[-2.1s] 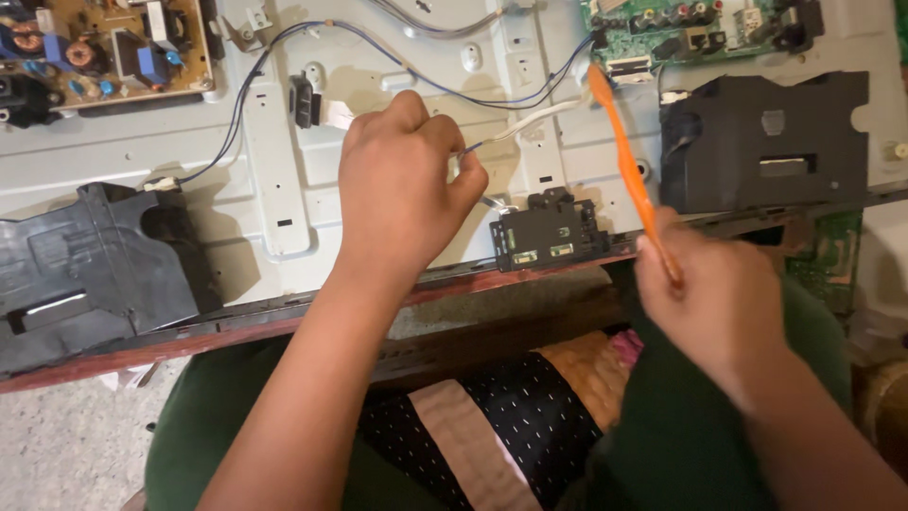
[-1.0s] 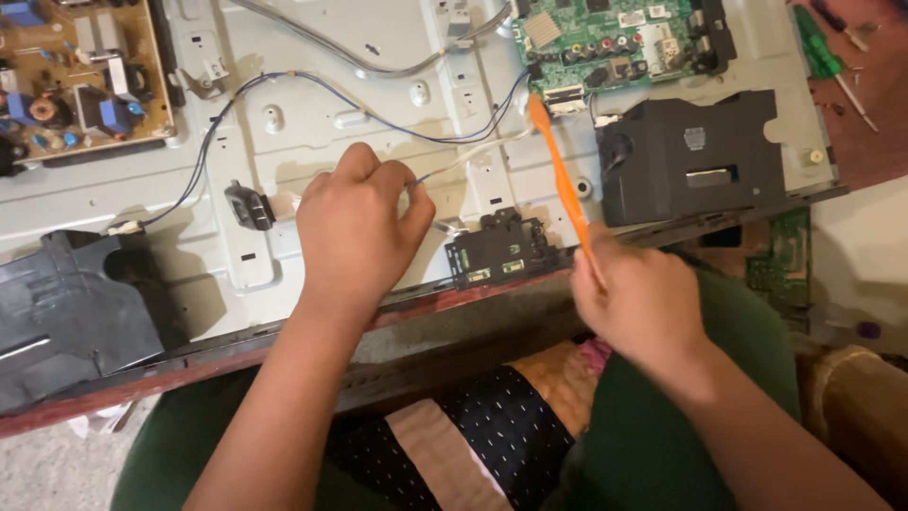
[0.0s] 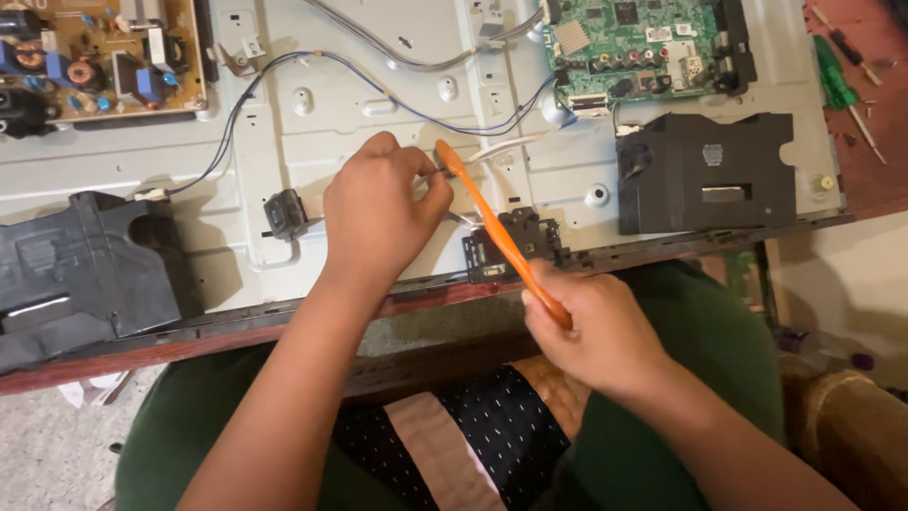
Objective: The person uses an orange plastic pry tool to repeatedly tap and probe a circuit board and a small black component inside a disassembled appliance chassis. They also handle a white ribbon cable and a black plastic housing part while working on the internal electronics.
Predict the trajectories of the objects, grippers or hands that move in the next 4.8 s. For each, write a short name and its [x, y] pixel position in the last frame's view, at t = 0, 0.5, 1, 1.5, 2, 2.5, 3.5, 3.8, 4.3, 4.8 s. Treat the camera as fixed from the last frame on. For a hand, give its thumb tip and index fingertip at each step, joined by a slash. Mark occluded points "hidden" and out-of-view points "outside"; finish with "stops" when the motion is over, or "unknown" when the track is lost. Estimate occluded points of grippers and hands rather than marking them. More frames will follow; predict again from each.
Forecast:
orange toothbrush-like tool: [499, 234] [536, 226] [524, 233] [581, 226] [604, 210] [592, 201] [548, 212] [611, 185] [599, 190] [572, 214]
left hand: [437, 179]/[427, 181] [434, 178]/[424, 178] [439, 179]/[424, 179] [437, 177]/[422, 175] [434, 178]/[429, 171] [439, 184]/[434, 185] [439, 188]/[445, 181] [441, 188]/[446, 176] [445, 182]/[444, 188] [448, 177]/[440, 191]
right hand: [530, 303]/[531, 290] [564, 304]/[565, 278] [562, 312]/[566, 317] [593, 288]/[598, 296] [645, 283]/[639, 259] [610, 277]/[607, 247] [577, 281]/[582, 273] [629, 254]/[635, 257] [609, 258]/[615, 261] [589, 280]/[591, 274]

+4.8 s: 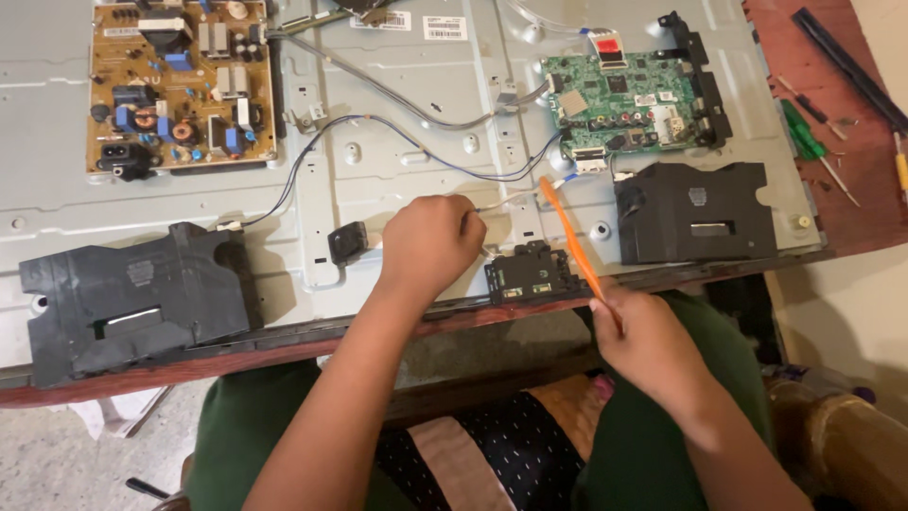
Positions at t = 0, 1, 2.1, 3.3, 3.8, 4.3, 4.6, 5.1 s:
orange toothbrush-like tool: [576, 248] [532, 263] [576, 249] [606, 230] [565, 249] [550, 262] [600, 234] [544, 257]
left hand: [472, 216]/[464, 228] [479, 220]/[473, 224] [477, 228]/[465, 237] [479, 226]/[464, 237] [473, 230]/[460, 237] [471, 232]/[459, 239] [475, 231]/[460, 237] [479, 233]/[459, 239]
right hand: [594, 304]/[595, 300] [567, 331]/[567, 319] [598, 316]/[596, 298] [620, 287]/[625, 287] [588, 323]/[578, 297] [585, 328]/[575, 309] [622, 294]/[622, 270] [574, 326]/[571, 314]

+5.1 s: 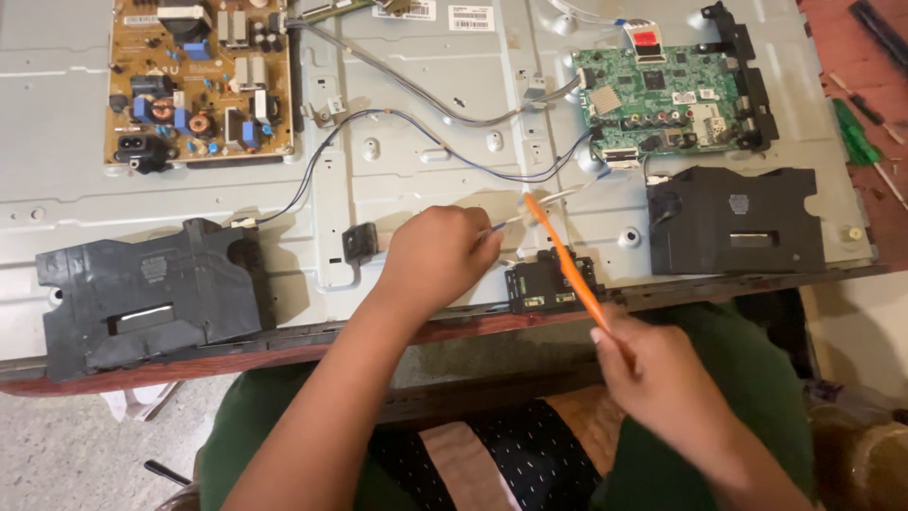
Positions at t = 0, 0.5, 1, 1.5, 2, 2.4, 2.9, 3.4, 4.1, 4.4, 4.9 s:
orange toothbrush-like tool: [567, 264] [648, 237] [581, 262] [624, 238] [585, 253] [620, 244] [571, 262] [562, 263] [610, 247] [601, 239] [594, 242]
small black square button module: [360, 243] [369, 256] [366, 261] [375, 278] [376, 283] [376, 285] [374, 287] [373, 287] [369, 285] stops
left hand: [499, 238]/[478, 243] [491, 262]/[481, 251] [487, 250]/[473, 249] [497, 241]/[482, 246] [498, 243]/[479, 251] [497, 241]/[478, 251] [493, 242]/[475, 249] [491, 246]/[473, 251] [490, 245]/[474, 246] [479, 245]/[467, 247] [490, 263]/[469, 230]
right hand: [597, 339]/[595, 326] [660, 299]/[662, 297] [603, 327]/[611, 343] [647, 304]/[647, 283] [607, 314]/[609, 290] [641, 302]/[643, 283] [596, 320]/[601, 317] [594, 329]/[589, 314] [631, 299]/[634, 276] [633, 304]/[642, 301] [634, 313]/[620, 261]

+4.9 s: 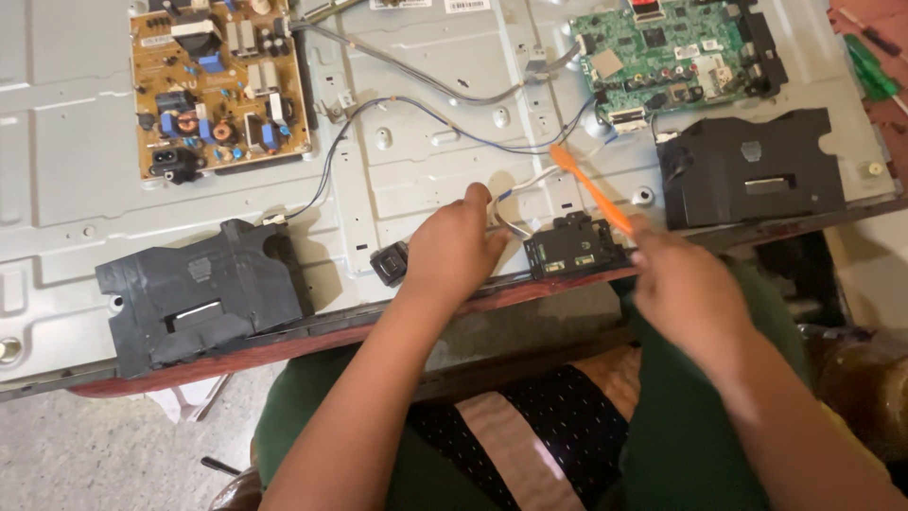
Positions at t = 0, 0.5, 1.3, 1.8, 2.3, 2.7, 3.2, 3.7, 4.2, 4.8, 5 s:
orange toothbrush-like tool: [606, 204] [582, 219] [645, 199] [575, 232] [605, 215] [690, 184] [662, 148] [657, 169] stops
small black square button module: [390, 263] [393, 256] [395, 244] [393, 245] [397, 244] [397, 239] [395, 240] [393, 252] stops
left hand: [506, 234]/[483, 205] [505, 231]/[485, 203] [494, 218]/[473, 205] [490, 211]/[477, 211] [492, 207]/[480, 215] [494, 206]/[483, 212] [493, 208]/[480, 217] [489, 208]/[474, 218] [486, 211]/[470, 213] [483, 219]/[469, 212] [483, 222]/[470, 213]
right hand: [651, 269]/[633, 220] [640, 280]/[620, 233] [672, 257]/[667, 223] [633, 296]/[617, 265] [640, 285]/[634, 247] [712, 237]/[715, 226] [673, 207]/[674, 192] [665, 218]/[672, 217] [669, 216]/[675, 218] [673, 220]/[679, 223] [673, 224]/[677, 226]

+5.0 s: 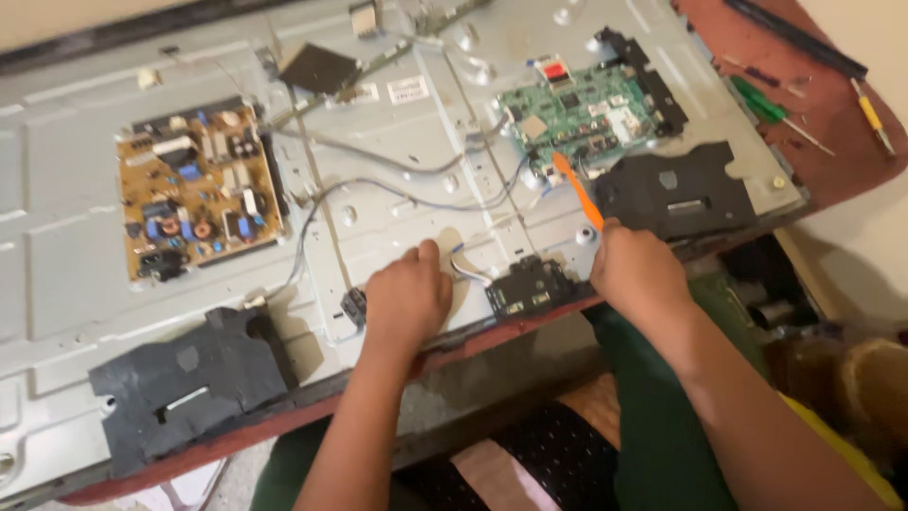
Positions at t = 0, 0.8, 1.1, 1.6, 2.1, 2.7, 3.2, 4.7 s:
orange toothbrush-like tool: [586, 202] [598, 220] [596, 216] [598, 214] [584, 222] [606, 216] [601, 222] [586, 225]
right hand: [609, 251]/[614, 252] [611, 257]/[616, 259] [607, 259]/[608, 261] [605, 255]/[606, 258] [602, 270]/[604, 273] [621, 256]/[621, 254] [629, 267]/[632, 268] [612, 257]/[618, 258]

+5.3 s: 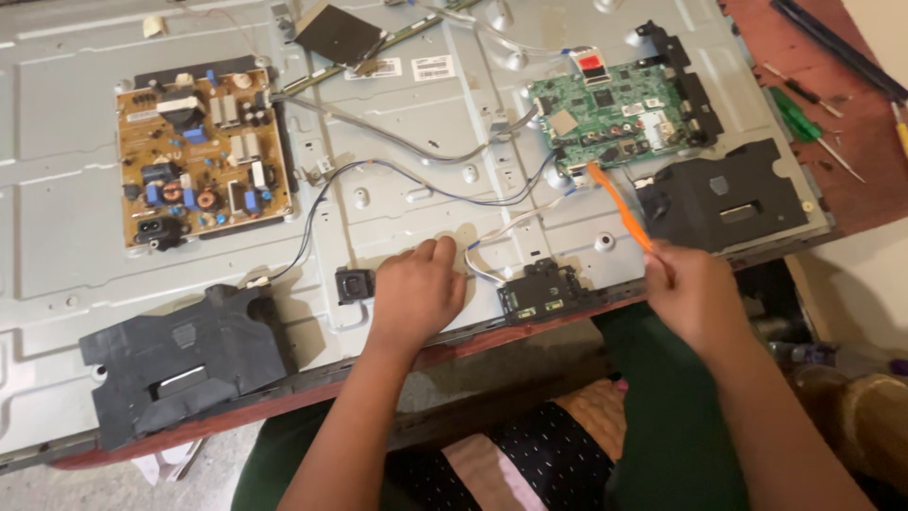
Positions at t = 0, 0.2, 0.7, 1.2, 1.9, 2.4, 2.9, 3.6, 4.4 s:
orange toothbrush-like tool: [629, 217] [615, 224] [611, 224] [614, 225] [624, 216] [614, 217] [621, 220] [613, 223] [615, 213]

